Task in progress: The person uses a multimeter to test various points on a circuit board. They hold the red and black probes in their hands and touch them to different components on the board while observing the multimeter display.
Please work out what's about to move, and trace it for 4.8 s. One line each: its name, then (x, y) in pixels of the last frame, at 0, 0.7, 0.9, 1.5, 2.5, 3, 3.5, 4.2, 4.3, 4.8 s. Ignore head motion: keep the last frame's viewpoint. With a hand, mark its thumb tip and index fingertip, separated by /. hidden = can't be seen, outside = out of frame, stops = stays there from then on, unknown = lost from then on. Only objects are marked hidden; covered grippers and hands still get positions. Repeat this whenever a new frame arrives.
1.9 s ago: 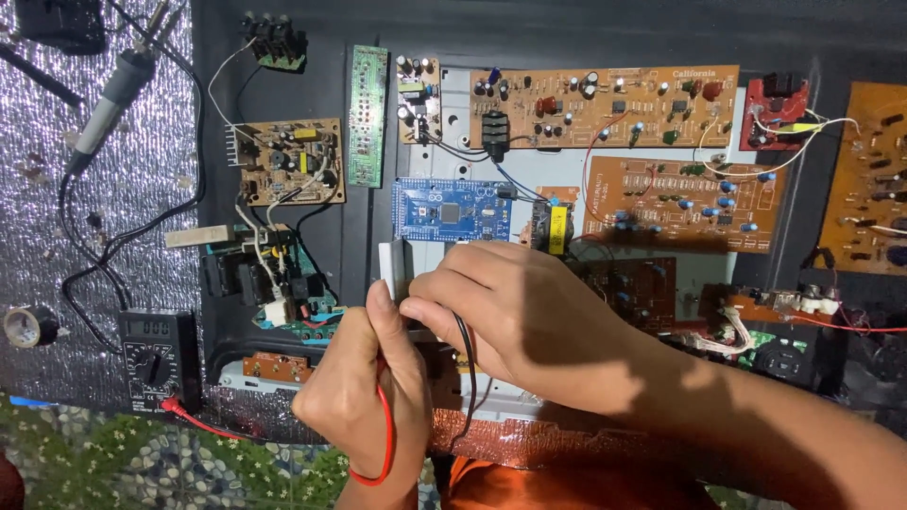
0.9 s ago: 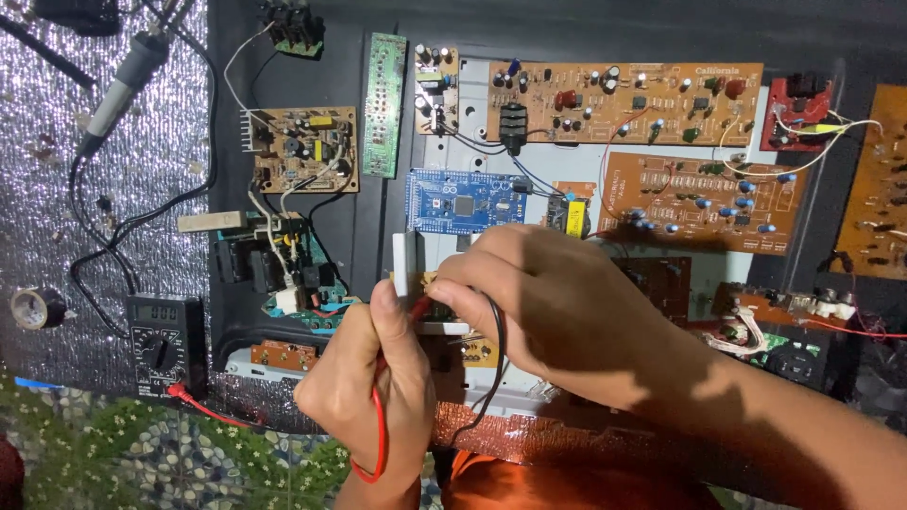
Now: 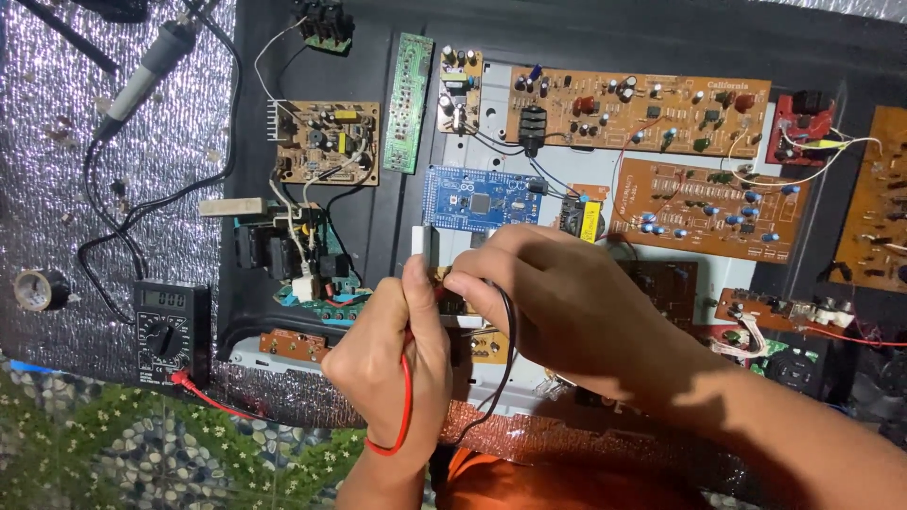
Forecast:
right hand: (460, 295)/(461, 276) (466, 294)/(464, 275) (465, 293)/(466, 274) (469, 294)/(476, 303) (465, 295)/(472, 300) (472, 294)/(472, 293) (472, 288)/(475, 295) (477, 296)/(475, 290) (478, 301)/(468, 282) (476, 284)/(482, 300)

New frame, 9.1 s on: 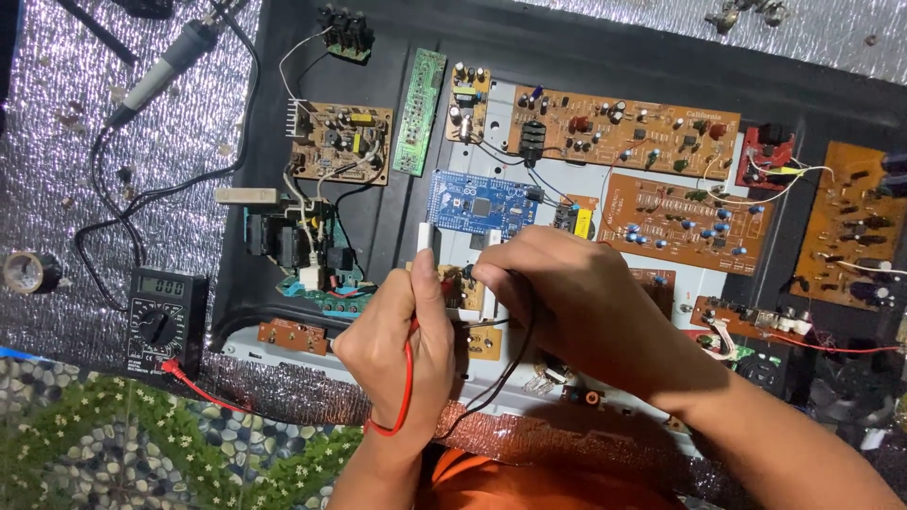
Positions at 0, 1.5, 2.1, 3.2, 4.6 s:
left hand: (424, 262)/(418, 324) (443, 261)/(437, 320) (448, 265)/(443, 318) (447, 264)/(438, 323) (446, 263)/(436, 322)

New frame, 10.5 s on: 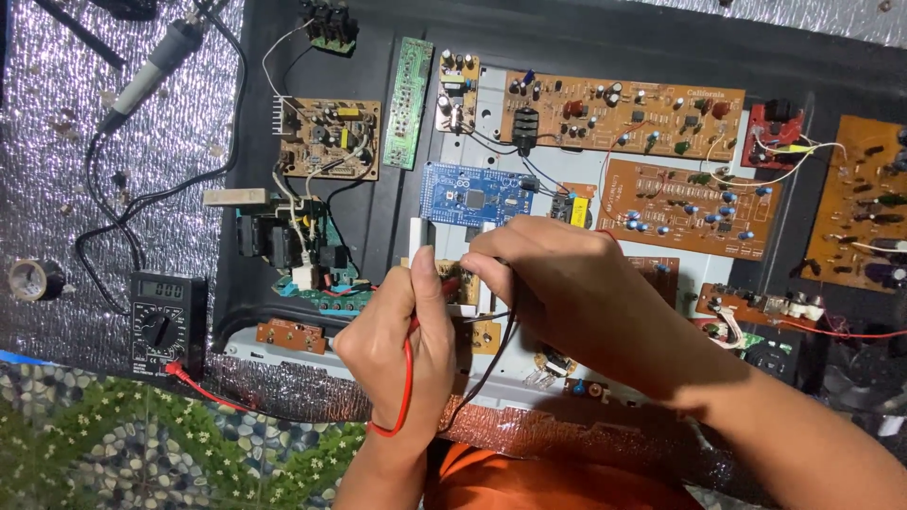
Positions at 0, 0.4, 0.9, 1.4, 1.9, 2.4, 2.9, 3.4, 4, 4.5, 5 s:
red multimeter probe with lead: (414, 324) (409, 329) (402, 343) (412, 321) (407, 316) (422, 304) (422, 306) (420, 304) (368, 331) (401, 322) (404, 322)
black multimeter probe with lead: (503, 262) (502, 266) (517, 272) (505, 272) (489, 272) (484, 277) (476, 280) (466, 277) (483, 280) (475, 280) (482, 278)
left hand: (427, 260)/(425, 318) (423, 265)/(422, 324) (418, 280)/(416, 339) (429, 252)/(418, 321) (419, 254)/(428, 297) (424, 247)/(441, 277) (427, 244)/(440, 285) (417, 241)/(434, 297) (365, 270)/(408, 310) (402, 260)/(422, 299) (400, 260)/(425, 299)
right hand: (476, 261)/(486, 278) (473, 270)/(486, 284) (488, 281)/(497, 288) (471, 277)/(502, 299) (462, 279)/(500, 299) (471, 293)/(482, 298) (480, 286)/(465, 281) (453, 284)/(464, 286) (455, 288)/(462, 283) (456, 288)/(471, 288) (463, 287)/(473, 284)

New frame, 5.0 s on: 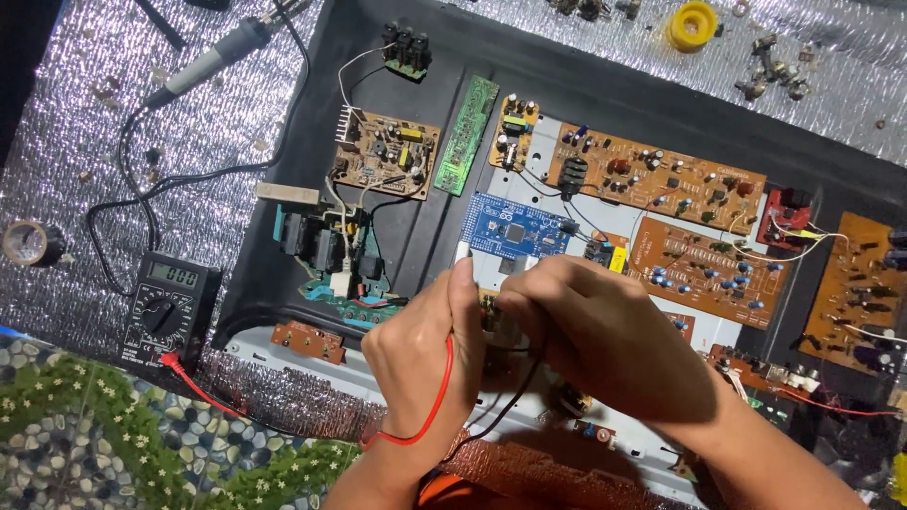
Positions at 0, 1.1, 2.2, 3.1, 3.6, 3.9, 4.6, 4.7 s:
red multimeter probe with lead: (451, 337) (445, 333) (443, 333) (412, 343) (425, 357) (449, 325) (442, 330) (449, 328)
black multimeter probe with lead: (536, 305) (528, 304) (529, 305) (536, 309) (538, 312) (523, 299) (520, 314) (521, 317)
left hand: (462, 276)/(468, 318) (461, 273)/(465, 296) (461, 271)/(462, 302) (410, 291)/(426, 332) (431, 289)/(441, 325) (458, 260)/(452, 313) (458, 263)/(455, 309) (465, 259)/(453, 311)
right hand: (517, 311)/(525, 310) (508, 303)/(542, 331) (506, 317)/(514, 320) (513, 312)/(513, 300) (510, 311)/(514, 304) (493, 297)/(500, 309) (489, 312)/(509, 326) (489, 315)/(519, 331)

